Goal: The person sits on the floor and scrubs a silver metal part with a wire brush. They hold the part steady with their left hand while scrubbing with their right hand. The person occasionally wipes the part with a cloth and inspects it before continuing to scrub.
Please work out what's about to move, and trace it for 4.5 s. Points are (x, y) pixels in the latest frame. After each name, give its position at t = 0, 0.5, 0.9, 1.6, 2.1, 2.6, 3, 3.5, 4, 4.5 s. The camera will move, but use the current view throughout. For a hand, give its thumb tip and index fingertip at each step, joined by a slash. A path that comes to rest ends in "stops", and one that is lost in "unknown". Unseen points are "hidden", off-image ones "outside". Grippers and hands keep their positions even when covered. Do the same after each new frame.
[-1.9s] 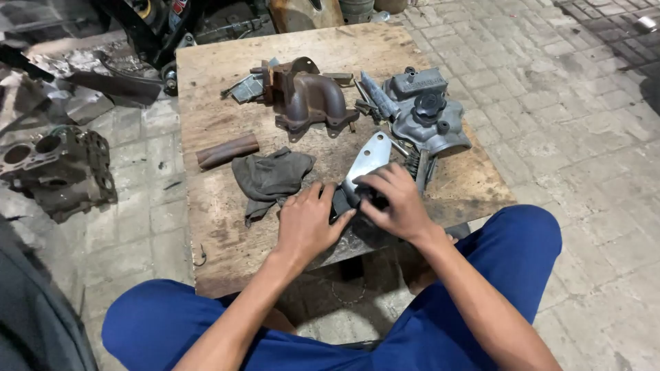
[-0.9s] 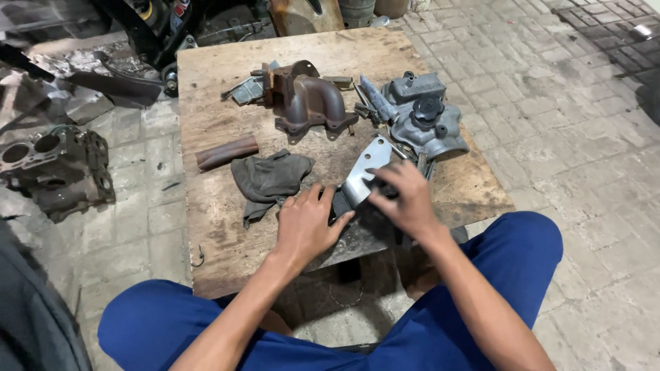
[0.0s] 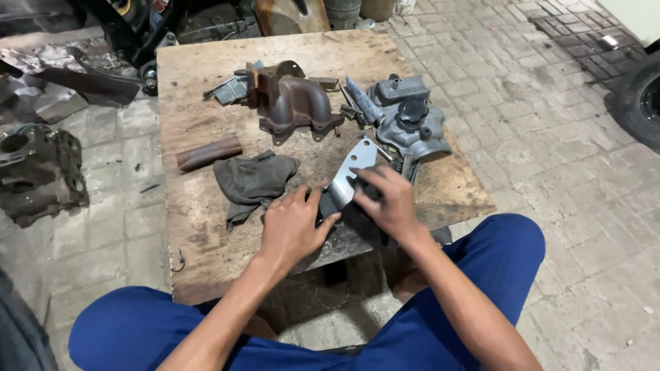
dark abrasive scrubbing pad: (369, 189) (360, 202) (356, 207) (365, 197) (352, 210) (366, 193) (366, 194) (373, 186) (353, 209) (356, 202)
right hand: (355, 188)/(357, 174) (349, 201)/(347, 188) (342, 205)/(339, 193) (353, 194)/(351, 183) (344, 212)/(340, 200) (356, 193)/(352, 178) (355, 192)/(352, 177) (361, 184)/(360, 171) (344, 211)/(340, 195) (346, 203)/(343, 184)

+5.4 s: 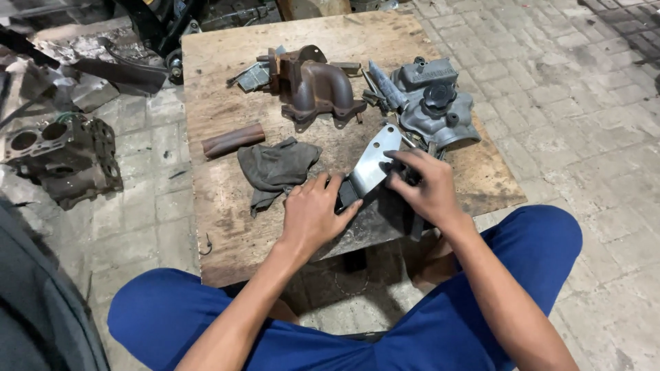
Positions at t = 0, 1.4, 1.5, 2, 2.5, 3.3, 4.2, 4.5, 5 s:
dark abrasive scrubbing pad: (402, 170) (403, 175) (380, 195) (378, 193) (389, 185) (389, 190) (404, 176) (403, 177) (429, 154)
right hand: (392, 173)/(388, 155) (393, 172)/(394, 157) (370, 197)/(370, 177) (367, 192)/(365, 177) (374, 187)/(375, 170) (379, 191)/(375, 177) (393, 177)/(388, 160) (389, 176)/(387, 161) (429, 153)/(430, 140)

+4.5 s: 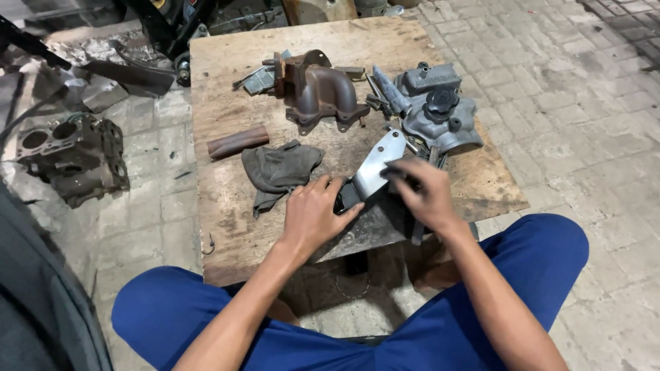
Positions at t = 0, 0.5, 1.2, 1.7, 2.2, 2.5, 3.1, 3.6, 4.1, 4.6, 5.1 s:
dark abrasive scrubbing pad: (404, 178) (430, 155) (431, 160) (403, 179) (400, 184) (407, 177) (390, 194) (417, 177) (401, 173) (387, 186) (394, 185)
right hand: (390, 178)/(389, 163) (430, 155)/(432, 142) (421, 163)/(430, 146) (397, 179)/(396, 168) (388, 187)/(389, 171) (397, 176)/(398, 163) (378, 194)/(378, 183) (405, 182)/(406, 172) (392, 180)/(389, 170) (390, 189)/(384, 182) (395, 186)/(395, 172)

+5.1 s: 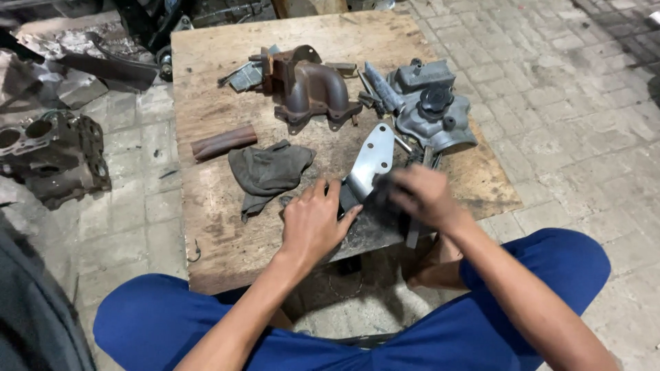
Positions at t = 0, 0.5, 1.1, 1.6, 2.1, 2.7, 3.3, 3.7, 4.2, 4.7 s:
dark abrasive scrubbing pad: (388, 188) (384, 191) (398, 175) (376, 200) (396, 182) (375, 205) (392, 182) (379, 198) (397, 177) (382, 195)
right hand: (388, 188)/(389, 174) (379, 194)/(383, 182) (387, 183)/(395, 168) (368, 210)/(372, 198) (383, 185)/(388, 169) (370, 210)/(370, 198) (380, 187)/(385, 173) (369, 204)/(369, 190) (386, 182)/(392, 166) (374, 202)/(377, 184)

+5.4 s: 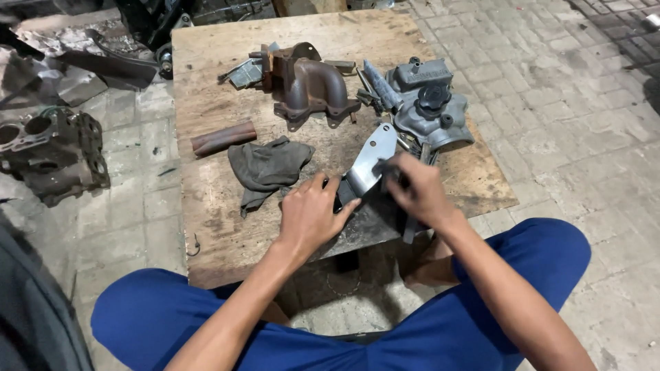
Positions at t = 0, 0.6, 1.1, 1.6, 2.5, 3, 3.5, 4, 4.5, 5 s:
dark abrasive scrubbing pad: (392, 173) (391, 167) (380, 192) (395, 165) (375, 198) (395, 175) (382, 196) (394, 166) (384, 187) (396, 164)
right hand: (383, 177)/(382, 163) (390, 172)/(387, 162) (378, 195)/(373, 184) (389, 169)/(386, 152) (371, 201)/(369, 186) (385, 178)/(389, 160) (375, 200)/(374, 186) (386, 172)/(389, 150) (374, 190)/(374, 175) (385, 168)/(387, 149)

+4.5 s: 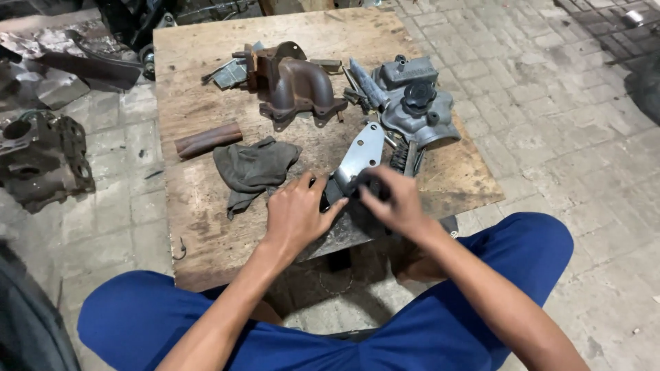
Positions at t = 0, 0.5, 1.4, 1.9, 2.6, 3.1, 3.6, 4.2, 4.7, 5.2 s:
dark abrasive scrubbing pad: (370, 184) (382, 161) (371, 173) (379, 162) (371, 179) (374, 168) (373, 180) (386, 158) (366, 191) (382, 164)
right hand: (361, 188)/(360, 173) (371, 165)/(372, 146) (362, 177)/(358, 161) (375, 166)/(372, 147) (364, 187)/(364, 168) (368, 174)/(366, 153) (365, 186)/(365, 165) (378, 162)/(378, 143) (361, 197)/(358, 177) (375, 170)/(375, 151)

